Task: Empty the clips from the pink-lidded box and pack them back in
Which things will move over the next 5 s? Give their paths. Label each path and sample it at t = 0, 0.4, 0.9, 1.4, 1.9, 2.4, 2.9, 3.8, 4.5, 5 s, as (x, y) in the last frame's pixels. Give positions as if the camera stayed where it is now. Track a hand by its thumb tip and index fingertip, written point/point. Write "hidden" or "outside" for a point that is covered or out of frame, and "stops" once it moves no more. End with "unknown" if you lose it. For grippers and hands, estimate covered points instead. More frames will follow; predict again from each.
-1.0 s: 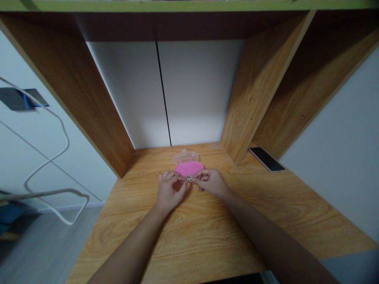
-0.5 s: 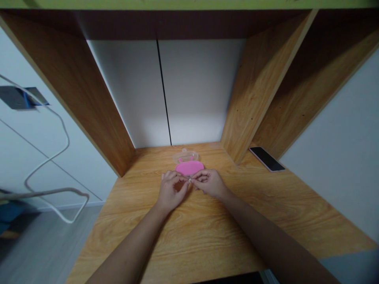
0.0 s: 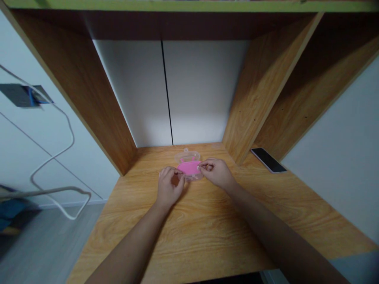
small silver ring clip: hidden (213, 179) (213, 179) (213, 179) (214, 180) (194, 175) (192, 183) (192, 180) (192, 182) (192, 183)
left hand: (183, 176)/(182, 176) (183, 176)/(183, 173) (183, 177)/(182, 173) (184, 176)/(182, 173) (184, 176)/(181, 171) (183, 178)/(183, 177) (190, 185)/(191, 183) (188, 180)/(187, 182) (190, 183)/(190, 184) (192, 185)/(192, 187)
right hand: (201, 168)/(198, 167) (198, 162)/(198, 164) (201, 161)/(199, 161) (216, 179)/(216, 178) (214, 181)/(213, 181) (194, 176)/(194, 176) (193, 183)/(193, 184) (195, 179)/(195, 177) (193, 182)/(193, 179) (194, 183)/(188, 181)

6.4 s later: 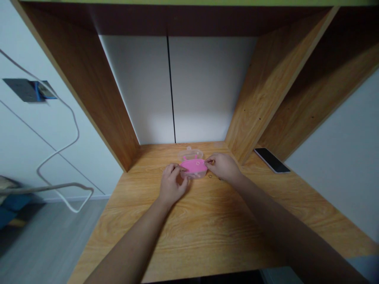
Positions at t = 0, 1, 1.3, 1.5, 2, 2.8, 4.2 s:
right hand: (207, 163)/(206, 164) (206, 161)/(203, 161) (204, 161)/(202, 163) (206, 159)/(203, 160) (224, 181)/(224, 180) (221, 172)/(220, 172) (207, 165)/(202, 165)

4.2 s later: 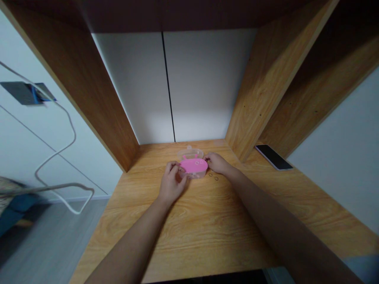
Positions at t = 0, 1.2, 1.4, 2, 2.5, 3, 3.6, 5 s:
small silver ring clip: hidden (211, 171) (213, 170) (196, 176) (195, 182) (194, 178) (195, 179) (203, 164)
left hand: (186, 175)/(185, 172) (186, 175)/(185, 172) (186, 175)/(185, 172) (190, 180)/(191, 172) (192, 181)/(193, 179) (191, 180)/(191, 179) (192, 182)/(194, 180) (186, 176)/(188, 171)
right hand: (207, 164)/(202, 164) (212, 171)/(212, 171) (213, 171)/(214, 172) (197, 176)/(198, 174) (195, 182)/(192, 178) (198, 179)/(199, 178) (196, 179)/(194, 178) (207, 165)/(204, 167)

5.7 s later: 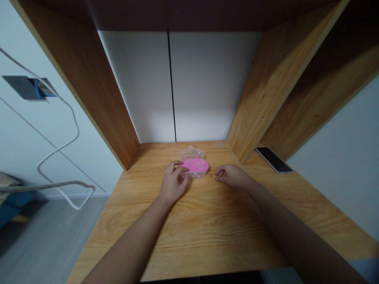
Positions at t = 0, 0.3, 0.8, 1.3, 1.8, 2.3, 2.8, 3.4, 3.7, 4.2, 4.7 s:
small dark ring clip: (216, 178) (215, 176) (210, 175) (201, 177) (193, 178) (194, 178) (194, 177) (195, 179) (195, 179) (199, 166) (195, 165)
left hand: (187, 176)/(189, 170) (187, 176)/(189, 171) (187, 176)/(189, 170) (190, 177)/(191, 175) (191, 180)/(192, 180) (190, 179)/(191, 179) (189, 177)/(190, 178) (192, 181)/(194, 180) (193, 181)/(194, 180) (189, 176)/(187, 167) (188, 176)/(187, 170)
right hand: (218, 179)/(217, 178) (217, 177)/(215, 177) (212, 174)/(212, 177) (204, 177)/(206, 181) (196, 178)/(194, 178) (195, 180)/(194, 179) (198, 176)/(198, 175) (195, 180)/(194, 178) (196, 181)/(194, 180) (202, 167)/(199, 167) (197, 165)/(195, 167)

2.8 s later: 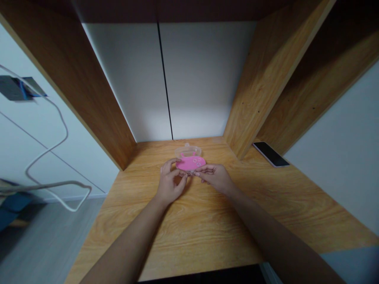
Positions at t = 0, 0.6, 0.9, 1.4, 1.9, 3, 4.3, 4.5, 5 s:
small dark ring clip: (191, 174) (191, 176) (192, 177) (196, 164) (191, 163) hidden hidden hidden hidden
left hand: (185, 175)/(187, 176) (189, 178)/(191, 178) (189, 179)/(191, 178) (186, 174)/(183, 165) (185, 174)/(184, 168) (187, 173)/(173, 154) (190, 175)/(183, 161) stops
right hand: (195, 174)/(195, 173) (192, 178)/(191, 176) (193, 179)/(191, 178) (198, 164)/(196, 164) (193, 163)/(192, 164) (202, 172)/(204, 147) (196, 176)/(199, 163) (195, 176)/(198, 161) (195, 176)/(197, 161)

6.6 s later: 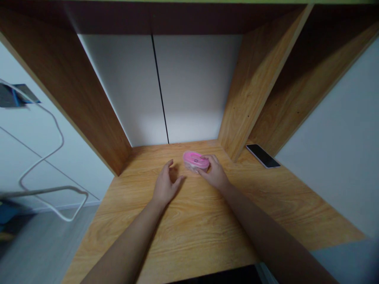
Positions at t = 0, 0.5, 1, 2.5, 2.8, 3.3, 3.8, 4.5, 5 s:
clear box with pink lid: (196, 161) (221, 152) (226, 152) (226, 152) (226, 151) (226, 152) (210, 154) (188, 172) (186, 171)
left hand: (183, 176)/(174, 161) (177, 177)/(177, 176) (176, 178)/(176, 178) (176, 178)/(176, 178) (176, 178)/(176, 178) (175, 178)/(176, 178) (176, 177)/(176, 177) (186, 182)/(179, 164) (185, 181)/(179, 164)
right hand: (199, 169)/(201, 158) (217, 157)/(225, 152) (221, 155)/(232, 152) (206, 166)/(202, 162) (221, 157)/(223, 149) (223, 156)/(229, 151) (213, 161)/(213, 153) (196, 178)/(193, 168) (190, 182)/(187, 176)

